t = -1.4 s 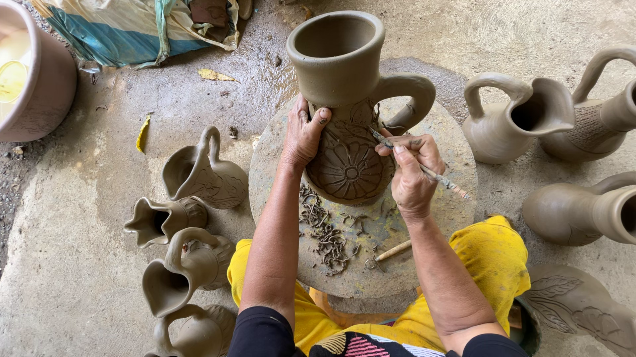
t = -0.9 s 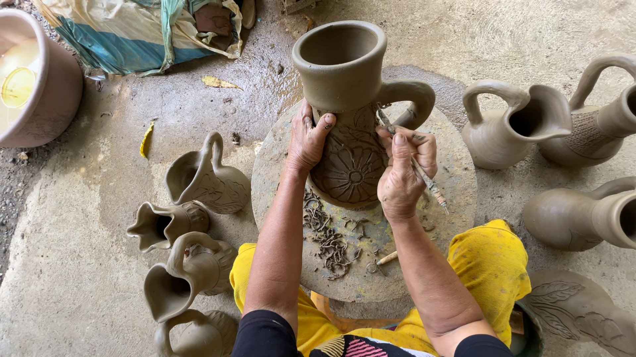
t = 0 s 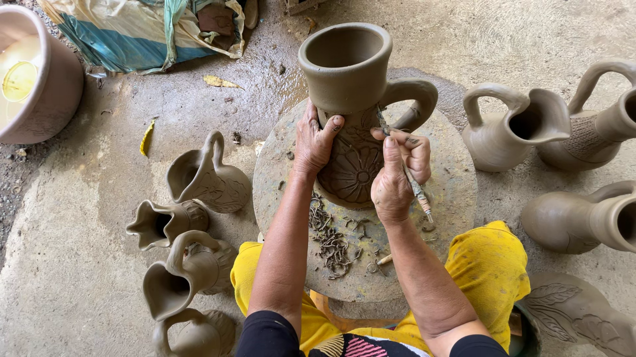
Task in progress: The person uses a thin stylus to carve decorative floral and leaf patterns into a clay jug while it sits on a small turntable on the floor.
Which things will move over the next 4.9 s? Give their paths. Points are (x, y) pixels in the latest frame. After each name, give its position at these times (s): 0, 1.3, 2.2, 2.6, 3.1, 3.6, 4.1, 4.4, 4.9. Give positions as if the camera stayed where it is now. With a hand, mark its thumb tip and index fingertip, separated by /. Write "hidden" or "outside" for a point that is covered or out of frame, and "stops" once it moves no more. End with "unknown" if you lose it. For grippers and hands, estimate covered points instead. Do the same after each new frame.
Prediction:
thin clay-covered stylus: (406, 167) (383, 177) (414, 169) (408, 171) (398, 178) (417, 177) (408, 171) (409, 175) (414, 171)
right hand: (390, 140)/(394, 138) (367, 155)/(376, 155) (396, 145)/(400, 142) (389, 146)/(393, 143) (381, 154)/(387, 153) (397, 158)/(404, 155) (389, 149)/(398, 147) (390, 155)/(396, 154) (395, 149)/(404, 148)

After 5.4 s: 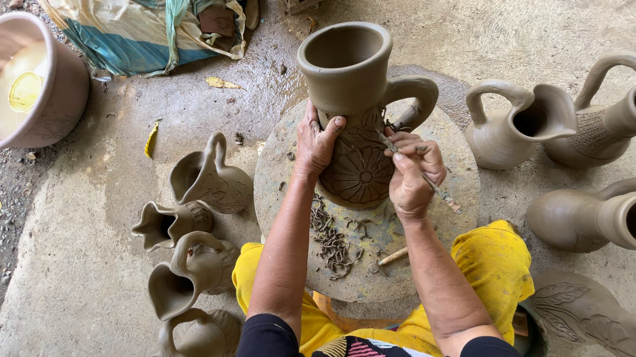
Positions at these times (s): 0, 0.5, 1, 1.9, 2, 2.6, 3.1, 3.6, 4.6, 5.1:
thin clay-covered stylus: (418, 172) (416, 172) (422, 172) (425, 163) (426, 161) (440, 185) (420, 157) (403, 170) (399, 164) (425, 161)
left hand: (346, 116)/(326, 88) (345, 114)/(324, 87) (342, 113)/(324, 88) (341, 116)/(323, 90) (342, 116)/(324, 91) (341, 119)/(325, 94) (343, 122)/(323, 91) (345, 123)/(325, 95) (347, 130)/(324, 94) (345, 132)/(323, 92)
right hand: (399, 156)/(404, 153) (396, 151)/(401, 146) (402, 158)/(410, 153) (413, 156)/(418, 151) (415, 153)/(420, 149) (430, 154)/(402, 149) (404, 134)/(399, 103) (390, 147)/(374, 114) (395, 149)/(386, 132) (425, 155)/(409, 146)

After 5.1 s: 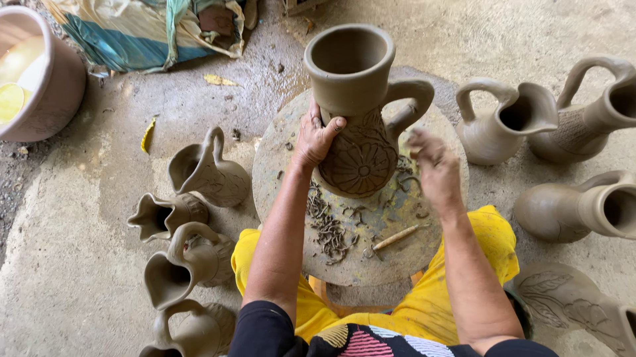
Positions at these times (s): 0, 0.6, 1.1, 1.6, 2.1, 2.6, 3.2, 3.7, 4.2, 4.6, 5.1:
tall clay jug with carved flower: (354, 115) (356, 117) (369, 149) stops
thin clay-covered stylus: (421, 151) (442, 141) (421, 173) (424, 186) (412, 151) (417, 170) (442, 187) (441, 191) (430, 153) (425, 161) (409, 151)
left hand: (347, 118)/(325, 83) (349, 140)/(333, 118) (366, 171)/(323, 125) (360, 237)/(347, 217) (364, 251)/(352, 228) (348, 228)/(329, 206) (327, 213)/(295, 194) (305, 207)/(291, 197) stops
right hand: (421, 146)/(407, 136) (418, 129)/(422, 105) (401, 167)/(414, 136) (417, 180)/(416, 160) (406, 170)/(399, 148) (408, 168)/(409, 144) (437, 170)/(420, 161) (439, 169)/(427, 156) (436, 145)/(433, 127) (416, 151)/(406, 140) (403, 140)/(407, 130)

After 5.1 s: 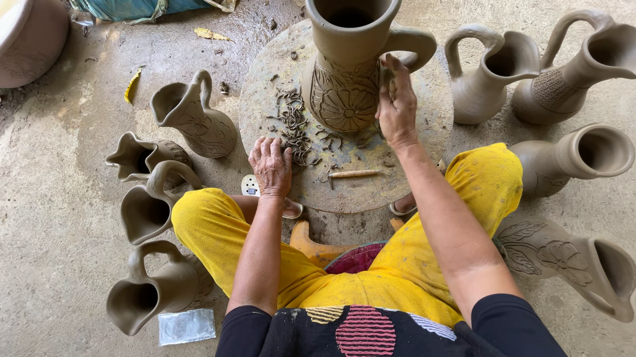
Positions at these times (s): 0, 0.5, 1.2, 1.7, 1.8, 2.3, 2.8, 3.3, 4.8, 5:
thin clay-covered stylus: (389, 84) (391, 92) (437, 133) (443, 127) (443, 115) (449, 128) (446, 134) (412, 158) (296, 149) (299, 151)
short wooden-handled tool: (354, 174) (354, 174) (354, 174) (354, 174) (354, 174) (354, 174) (354, 174) (354, 174) (291, 153) (292, 153)
pile of curly clay shavings: (294, 129) (294, 129) (294, 129) (294, 129) (294, 129) (294, 129) (294, 129) (325, 161) (358, 168) (354, 160)
left hand: (289, 149)/(278, 140) (290, 149)/(278, 138) (335, 85)/(311, 61) (331, 57)/(316, 47) (325, 54)/(315, 49) (285, 139)/(282, 137) (308, 125)/(298, 107) (325, 164)/(305, 141) (379, 185)/(360, 149) (358, 184)/(356, 165)
right hand: (384, 77)/(387, 60) (387, 85)/(384, 65) (424, 126)/(417, 120) (428, 128)/(425, 120) (428, 111)/(424, 103) (450, 114)/(436, 117) (438, 138)/(432, 138) (415, 164)/(405, 150) (309, 154)/(307, 147) (309, 153)/(306, 153)

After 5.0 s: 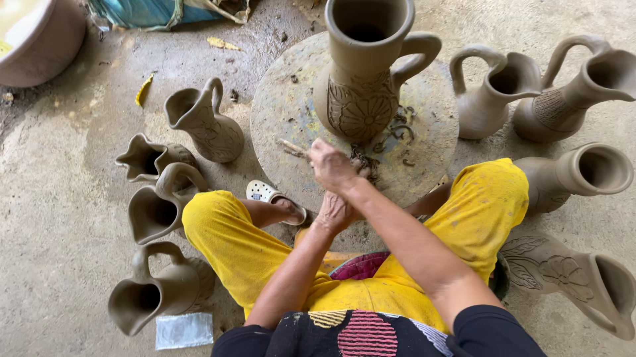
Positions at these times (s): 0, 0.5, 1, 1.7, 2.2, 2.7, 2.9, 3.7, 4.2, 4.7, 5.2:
thin clay-covered stylus: (306, 155) (378, 173) (377, 190) (380, 157) (374, 148) (372, 147) (372, 146) (381, 154) (374, 151) (374, 149) (393, 149)
pile of curly clay shavings: (364, 165) (347, 175) stops
left hand: (364, 190)/(362, 171) (328, 184)/(331, 180) (326, 185)/(329, 189) (301, 163)/(278, 148) (304, 164)/(279, 148) (305, 166)/(281, 151) stops
right hand: (317, 157)/(313, 157) (381, 174)/(382, 170) (379, 195)/(378, 188) (367, 138)/(371, 137) (361, 131)/(365, 133) (360, 131)/(365, 131) (360, 130)/(365, 130) (370, 132)/(372, 135) (359, 136)/(361, 135) (359, 132)/(361, 130) (379, 131)/(383, 132)

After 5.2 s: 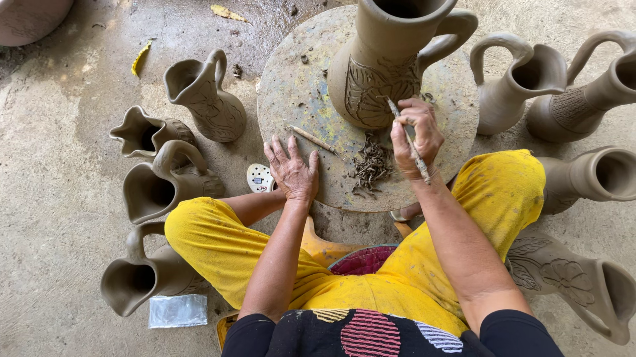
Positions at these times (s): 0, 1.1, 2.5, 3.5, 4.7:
thin clay-covered stylus: (409, 141) (426, 141) (415, 142) (385, 147) (409, 166)
left hand: (316, 153)/(290, 137) (315, 154)/(290, 137) (315, 154)/(290, 138) (316, 154)/(291, 138) (345, 157)/(337, 153)
right hand: (397, 120)/(401, 121) (415, 112)/(416, 114) (402, 118)/(405, 119) (371, 127)/(375, 125) (384, 149)/(384, 153)

